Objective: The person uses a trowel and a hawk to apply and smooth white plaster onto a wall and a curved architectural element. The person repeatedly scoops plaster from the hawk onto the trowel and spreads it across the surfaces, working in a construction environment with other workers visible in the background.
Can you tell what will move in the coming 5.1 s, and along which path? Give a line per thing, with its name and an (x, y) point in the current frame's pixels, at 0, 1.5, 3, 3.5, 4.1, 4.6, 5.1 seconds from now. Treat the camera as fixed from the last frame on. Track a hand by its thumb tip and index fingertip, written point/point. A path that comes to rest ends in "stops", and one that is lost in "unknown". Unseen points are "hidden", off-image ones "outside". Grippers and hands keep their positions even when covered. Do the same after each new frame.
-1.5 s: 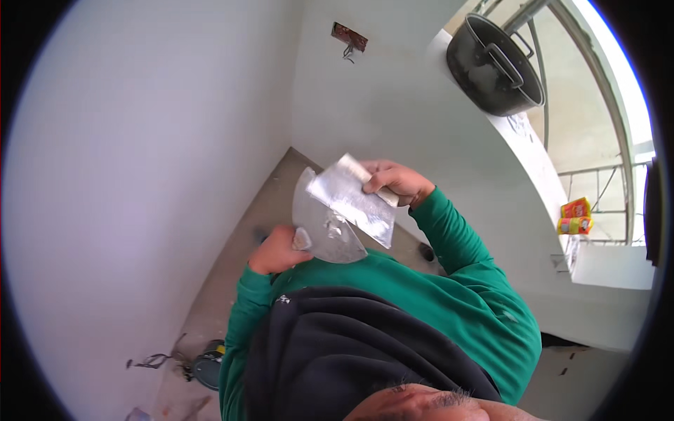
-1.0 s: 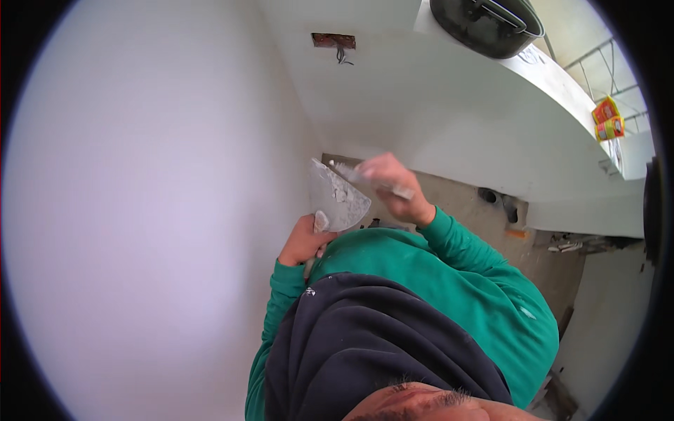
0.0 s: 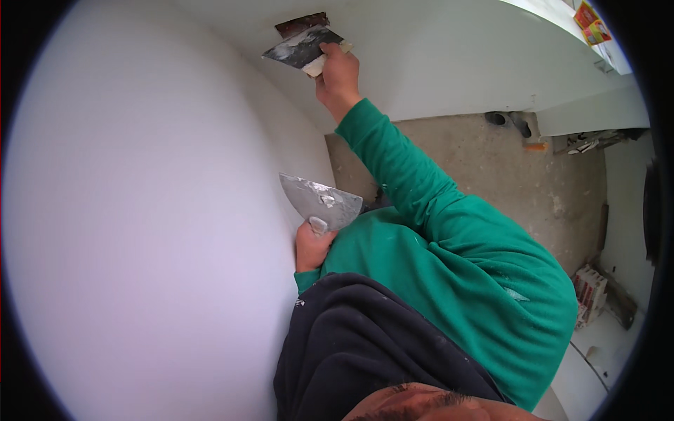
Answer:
rectangular metal scraper with pale grip: (306, 51) (302, 41) (302, 44) (301, 40) (295, 45) (394, 126) (418, 170)
wide rounded putty knife with red-tipped handle: (321, 207) (323, 206) (325, 205) (322, 205) (322, 205) (333, 198) (337, 194)
left hand: (334, 229)/(327, 224) (336, 230)/(329, 222) (335, 231)/(330, 223) (336, 227)/(331, 218) (338, 228)/(333, 222) (345, 226)/(339, 223) (354, 219)/(346, 222)
right hand: (324, 44)/(321, 44) (325, 40)/(323, 39) (319, 35)/(317, 34) (320, 31)/(320, 30) (316, 40)/(314, 39) (401, 129)/(396, 119) (429, 164)/(424, 152)

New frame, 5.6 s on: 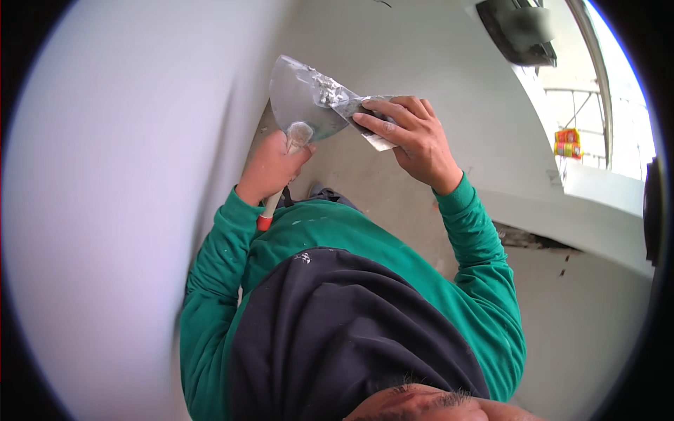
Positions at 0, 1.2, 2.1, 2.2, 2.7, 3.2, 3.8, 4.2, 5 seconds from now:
rectangular metal scraper with pale grip: (369, 119) outside outside outside outside outside outside outside outside
wide rounded putty knife with red-tipped handle: (305, 105) (308, 204) (307, 201) (307, 200) (306, 201) (306, 203) (308, 199) (305, 206) (302, 202)
left hand: (314, 147)/(304, 151) (326, 224)/(323, 225) (325, 223)/(323, 223) (325, 224)/(322, 223) (325, 223)/(321, 224) (325, 222)/(323, 224) (325, 221)/(322, 224) (323, 226)/(320, 229) (319, 228)/(312, 234)
right hand: (392, 132)/(361, 116) outside outside outside outside outside (435, 8)/outside (424, 18)/outside (429, 11)/outside

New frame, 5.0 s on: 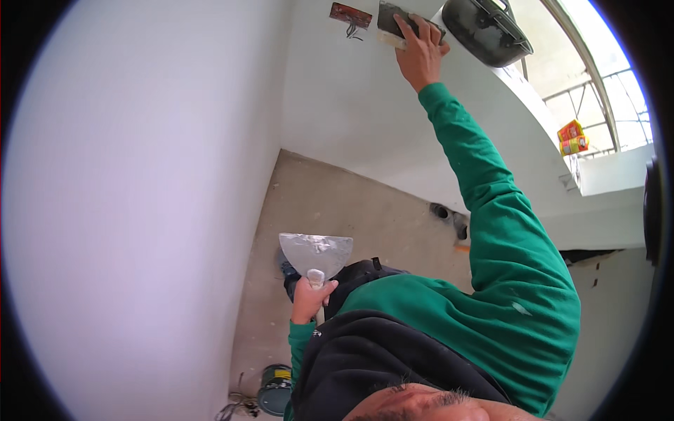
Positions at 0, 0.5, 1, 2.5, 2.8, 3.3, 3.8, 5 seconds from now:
rectangular metal scraper with pale grip: (405, 25) (400, 89) (377, 213) (391, 38) stops
wide rounded putty knife with red-tipped handle: (316, 258) (310, 261) (300, 245) (282, 230) stops
left hand: (334, 282)/(328, 288) (321, 287)/(313, 291) (315, 272)/(307, 273) (297, 261)/(287, 264) stops
right hand: (406, 50)/(398, 23) (409, 105)/(406, 86) (397, 204)/(374, 198) (382, 55)/(384, 54) (384, 53)/(386, 52) (385, 51)/(386, 52) (385, 50)/(387, 51) (381, 54)/(382, 53)

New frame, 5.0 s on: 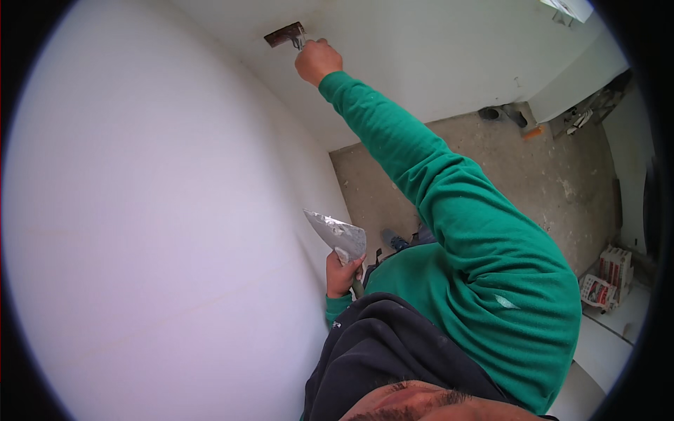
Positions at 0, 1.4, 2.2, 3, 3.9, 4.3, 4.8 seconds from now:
rectangular metal scraper with pale grip: (301, 39) (303, 38) (303, 39) (304, 38) (313, 58) (382, 193) (289, 59)
wide rounded putty knife with red-tipped handle: (340, 237) (340, 236) hidden (340, 235) (345, 235) (356, 237) (342, 242)
right hand: (307, 57)/(309, 54) (307, 59)/(310, 55) (308, 59)/(310, 55) (311, 58)/(312, 56) (320, 73)/(322, 69) (377, 171)/(364, 171) (290, 60)/(290, 57)

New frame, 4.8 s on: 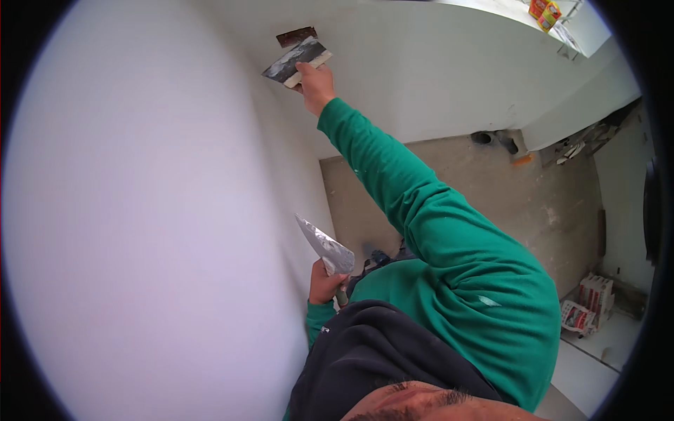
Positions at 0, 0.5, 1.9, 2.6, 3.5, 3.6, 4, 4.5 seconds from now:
rectangular metal scraper with pale grip: (297, 62) (301, 52) (297, 55) (290, 58) (364, 107) (364, 104) (349, 95) (402, 166)
wide rounded putty knife with red-tipped handle: (329, 250) (327, 251) (327, 252) (328, 251) (344, 240) (348, 238) (351, 242) (344, 235)
left hand: (348, 268)/(344, 267) (349, 268)/(343, 271) (347, 267)/(342, 268) (348, 267)/(341, 268) (355, 267)/(354, 262) (357, 267)/(357, 261) (359, 269)/(358, 264) (359, 260)/(353, 263)
right hand: (299, 64)/(298, 60) (303, 51)/(302, 48) (300, 52)/(298, 49) (292, 56)/(292, 55) (368, 105)/(365, 104) (367, 103)/(367, 101) (352, 93)/(352, 91) (406, 167)/(409, 165)

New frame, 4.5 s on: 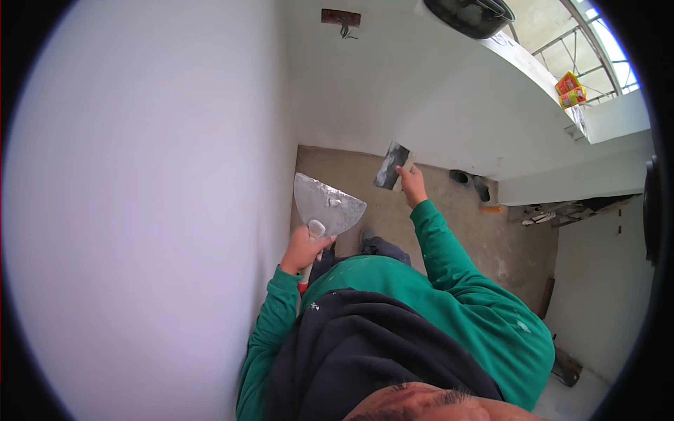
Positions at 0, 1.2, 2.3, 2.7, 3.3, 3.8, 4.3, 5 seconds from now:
rectangular metal scraper with pale grip: (394, 167) (329, 216) (442, 388) outside outside outside (394, 414) (228, 312)
wide rounded putty knife with red-tipped handle: (325, 208) (358, 294) (444, 389) (437, 383) (394, 410) (385, 411) (382, 403) (348, 357)
left hand: (333, 239)/(325, 241) (386, 274)/(383, 279) (454, 368)/(447, 373) (443, 373)/(445, 373) (412, 408)/(404, 411) (403, 412)/(393, 413) (396, 407)/(386, 407) (370, 359)/(365, 363)
right hand: (398, 169)/(400, 169) (335, 209)/(326, 210) (442, 375)/(449, 387) (441, 410)/outside outside (373, 420)/outside (404, 405)/(409, 413) (239, 297)/(237, 320)

